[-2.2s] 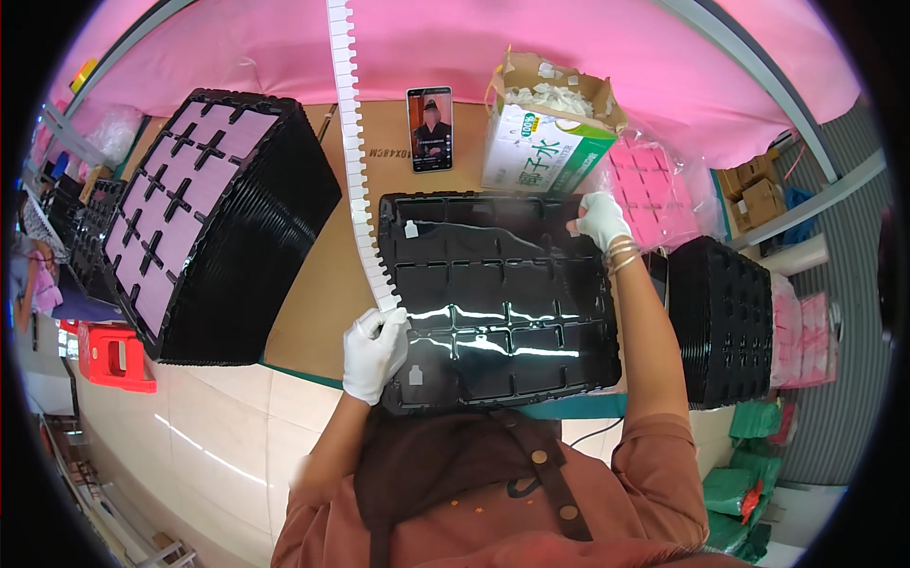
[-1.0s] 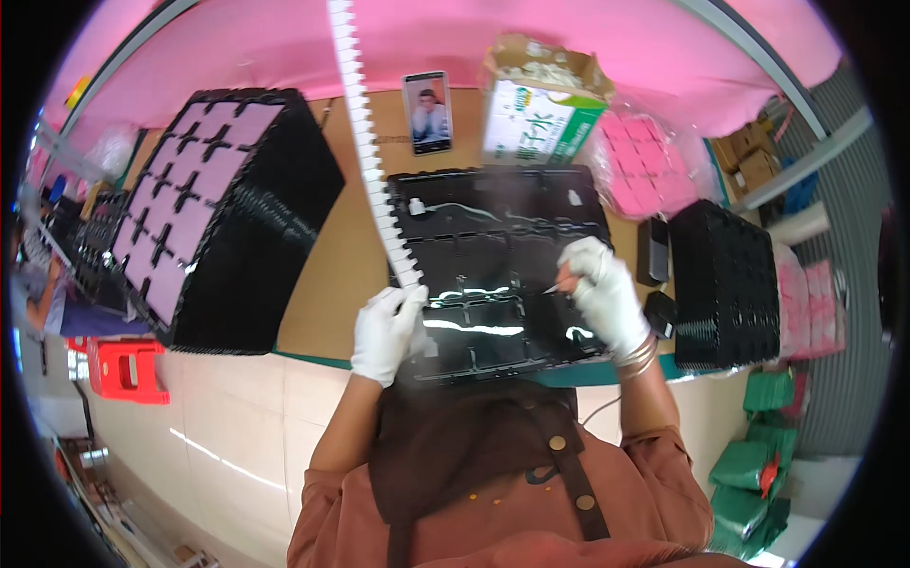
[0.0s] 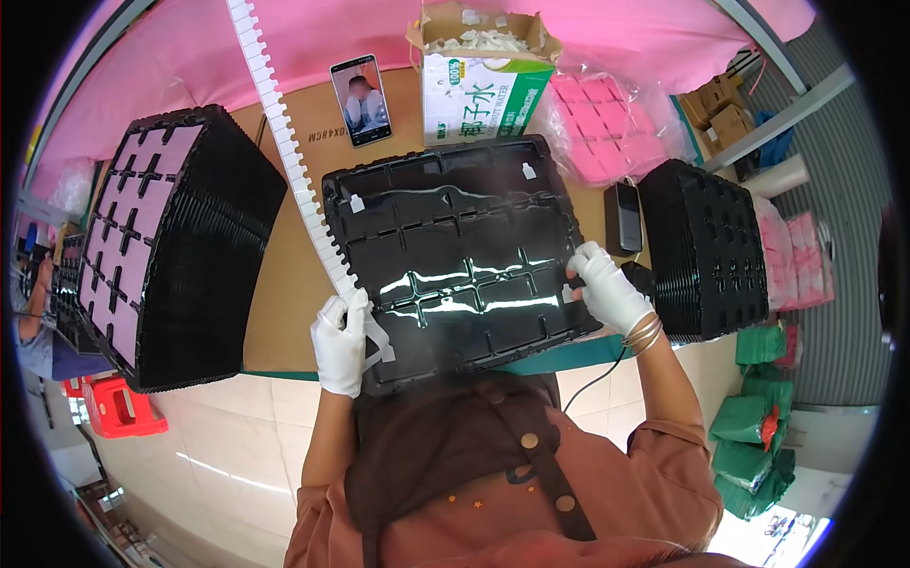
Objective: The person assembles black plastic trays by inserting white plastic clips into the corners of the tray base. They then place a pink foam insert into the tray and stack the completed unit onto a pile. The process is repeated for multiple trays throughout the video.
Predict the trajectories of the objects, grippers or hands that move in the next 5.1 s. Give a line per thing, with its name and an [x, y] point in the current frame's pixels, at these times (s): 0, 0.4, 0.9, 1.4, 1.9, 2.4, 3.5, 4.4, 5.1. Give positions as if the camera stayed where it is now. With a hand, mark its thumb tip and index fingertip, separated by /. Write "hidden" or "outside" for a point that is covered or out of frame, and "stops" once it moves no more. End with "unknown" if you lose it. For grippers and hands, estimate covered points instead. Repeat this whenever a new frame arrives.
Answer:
long white strip of tabs: [287, 149] [286, 149] [289, 159] [292, 164] [292, 166] [289, 158] [289, 164] stops

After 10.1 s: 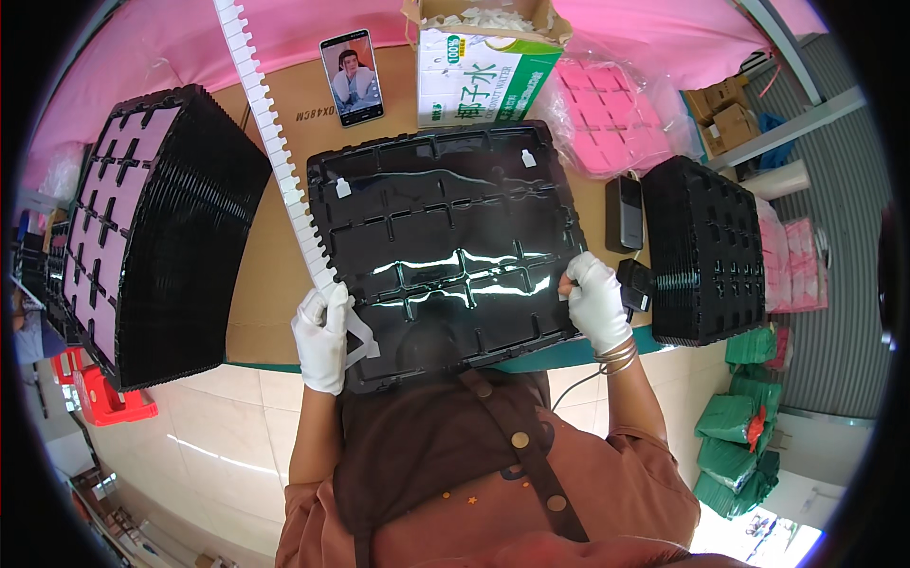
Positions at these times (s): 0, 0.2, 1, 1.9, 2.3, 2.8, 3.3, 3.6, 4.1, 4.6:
long white strip of tabs: [273, 146] [274, 149] [249, 99] [252, 103] [250, 113] [243, 115] [232, 115] [230, 123] [230, 135] [243, 152]
left hand: [340, 291]/[347, 295] [341, 290]/[348, 296] [348, 289]/[354, 293] [351, 294]/[354, 294] [353, 294]/[356, 297] [358, 296]/[359, 296] [364, 295]/[363, 295] [366, 296]/[364, 296] [366, 296]/[364, 297] [355, 290]/[363, 290]
right hand: [569, 287]/[569, 283] [571, 287]/[568, 284] [559, 22]/[553, 15] [538, 160]/[532, 154] [553, 166]/[543, 164] [543, 1]/outside [384, 177]/[368, 183] [371, 182]/[365, 180] [385, 187]/[371, 190] [519, 33]/[506, 22]

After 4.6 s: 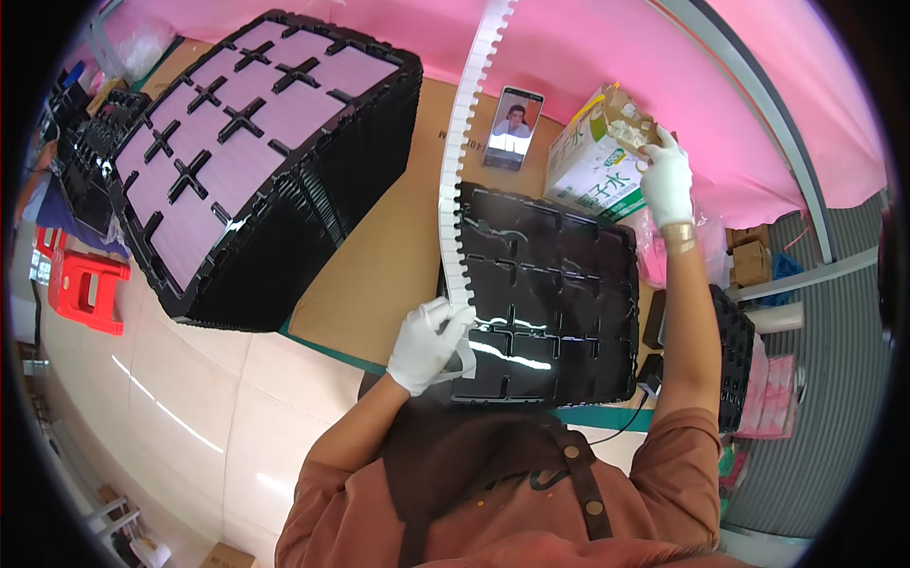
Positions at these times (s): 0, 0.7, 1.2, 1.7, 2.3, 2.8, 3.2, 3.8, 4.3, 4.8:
long white strip of tabs: [454, 153] [443, 190] [442, 196] [443, 199] [442, 204] [483, 129] [486, 119] stops
pink foam insert: hidden hidden hidden hidden hidden hidden [667, 234] [663, 231] [628, 290] [554, 300]
left hand: [468, 314]/[469, 317] [463, 312]/[464, 314] [464, 314]/[464, 317] [462, 315]/[463, 316] [463, 316]/[464, 316] [429, 318]/[429, 316] [339, 307]/[323, 291] [484, 292]/[478, 284] [584, 283]/[587, 304] [487, 286]/[477, 274]
right hand: [652, 160]/[645, 147] [480, 367]/[482, 356] [477, 374]/[480, 371] [476, 372]/[479, 366] [492, 371]/[491, 366] [690, 149]/[690, 136] [637, 261]/[639, 248] [675, 238]/[674, 231] [600, 346]/[591, 335] [633, 295]/[639, 293]

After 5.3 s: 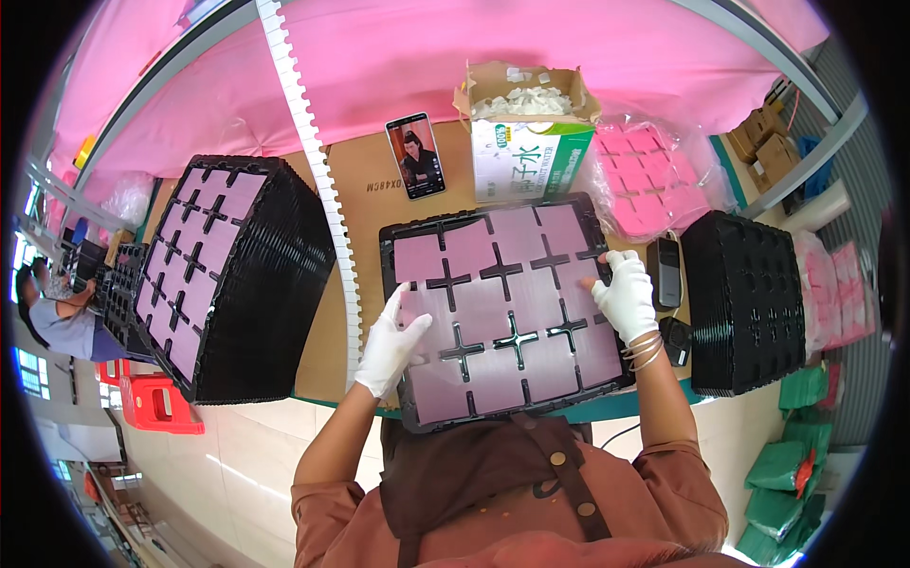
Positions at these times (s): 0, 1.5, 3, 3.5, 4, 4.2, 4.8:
long white strip of tabs: [323, 177] [323, 177] [323, 177] [323, 177] [323, 177] [329, 213] [279, 227]
black plastic tray: [505, 307] [505, 307] [198, 261] [200, 254] [197, 264] stops
pink foam insert: [503, 305] [505, 311] [192, 260] [197, 255] [195, 262] stops
left hand: [428, 320]/[408, 285] [466, 381]/[449, 330] [162, 348]/[161, 337] [169, 351]/[164, 340] [359, 332]/[337, 319] [382, 335]/[363, 326] [332, 302]/[337, 299]
right hand: [586, 285]/[607, 261] [589, 282]/[586, 278] [525, 378]/[521, 368] [491, 375]/[487, 367] [470, 374]/[465, 367] [463, 360]/[458, 354] [382, 356]/[387, 358]

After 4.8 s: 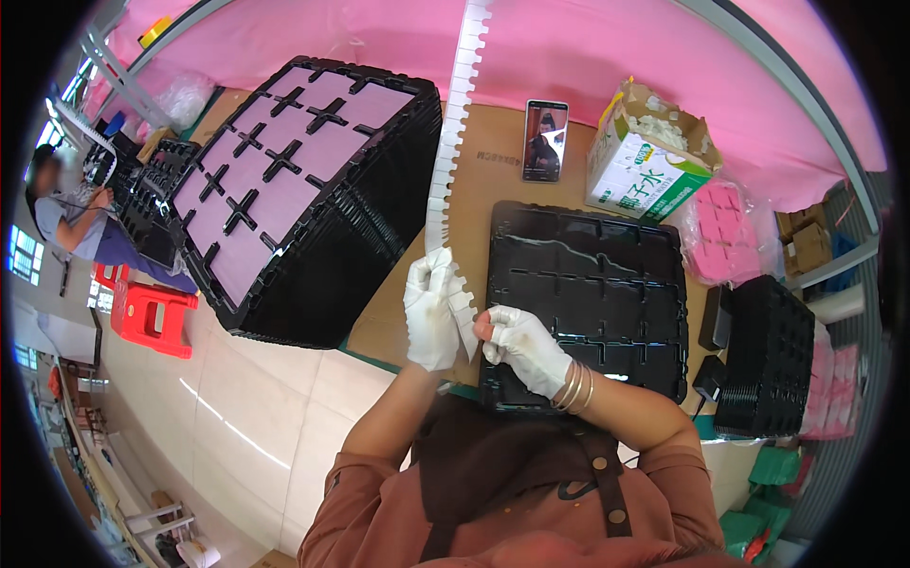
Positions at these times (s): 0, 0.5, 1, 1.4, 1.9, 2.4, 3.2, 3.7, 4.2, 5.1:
long white strip of tabs: [445, 156] [457, 159] [482, 164] [456, 164] [450, 174] [473, 205] [489, 177] [520, 161] [526, 155] [502, 168]
small white tab: hidden hidden hidden hidden [510, 333] [521, 377] stops
small white tab: hidden hidden hidden hidden hidden hidden [521, 327] [660, 266] [657, 260] [670, 264]
left hand: [445, 257]/[447, 256] [487, 285]/[490, 291] [509, 308]/[508, 317] [488, 284]/[492, 292] [485, 291]/[490, 298] [508, 317]/[504, 323] [516, 308]/[515, 317] [521, 311]/[512, 320] [516, 315]/[508, 317] [511, 303]/[513, 307]
right hand: [477, 327]/[479, 330] [545, 247]/[546, 241] [526, 239]/[539, 228] [532, 284]/[542, 272] [521, 336]/[527, 330] [525, 378]/[534, 367] [522, 336]/[526, 331] [663, 266]/[665, 262] [657, 259]/[667, 250] [531, 357]/[539, 353]

